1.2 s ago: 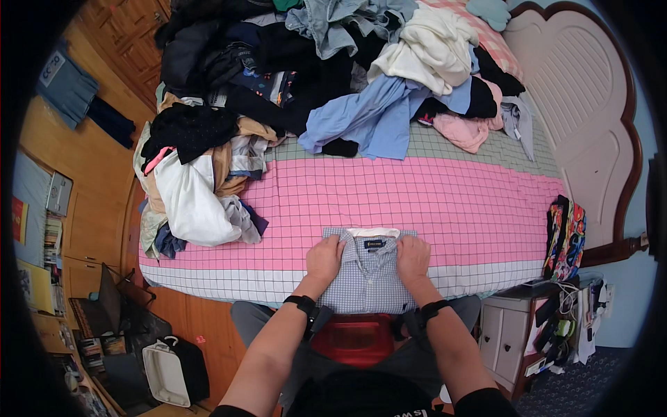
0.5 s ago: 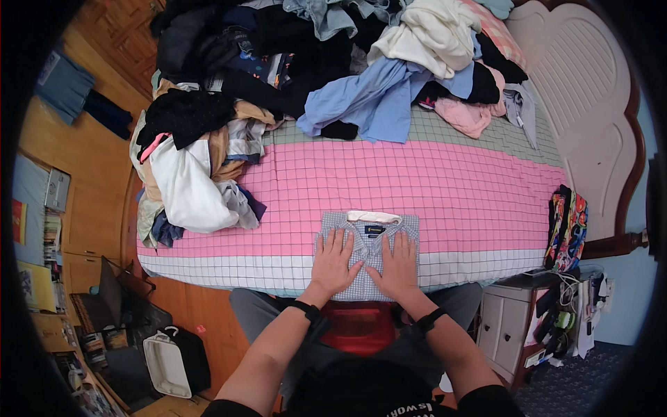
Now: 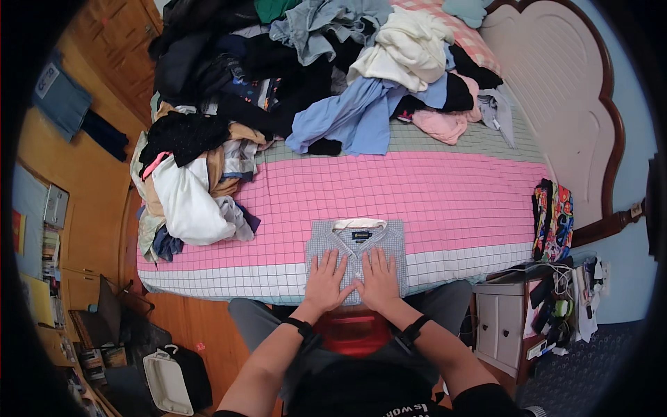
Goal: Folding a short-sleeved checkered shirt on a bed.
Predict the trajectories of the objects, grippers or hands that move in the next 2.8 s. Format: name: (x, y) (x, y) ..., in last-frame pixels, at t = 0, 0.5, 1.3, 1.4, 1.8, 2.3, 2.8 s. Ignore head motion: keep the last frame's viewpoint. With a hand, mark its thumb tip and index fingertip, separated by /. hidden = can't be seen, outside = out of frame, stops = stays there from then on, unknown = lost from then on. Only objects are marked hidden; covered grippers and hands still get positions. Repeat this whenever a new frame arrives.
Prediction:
folded checkered shirt: (356, 262) (356, 262) (364, 260) (365, 260) (364, 259) (465, 244) (531, 139)
left hand: (354, 285)/(343, 256) (315, 269)/(297, 253) (312, 265)/(302, 259) (315, 265)/(306, 261) (313, 265)/(309, 269) (345, 272)/(322, 237) (349, 288)/(318, 246)
right hand: (357, 280)/(369, 253) (385, 266)/(408, 251) (387, 267)/(388, 261) (393, 266)/(390, 262) (363, 273)/(359, 268) (460, 239)/(454, 234) (532, 155)/(531, 152)

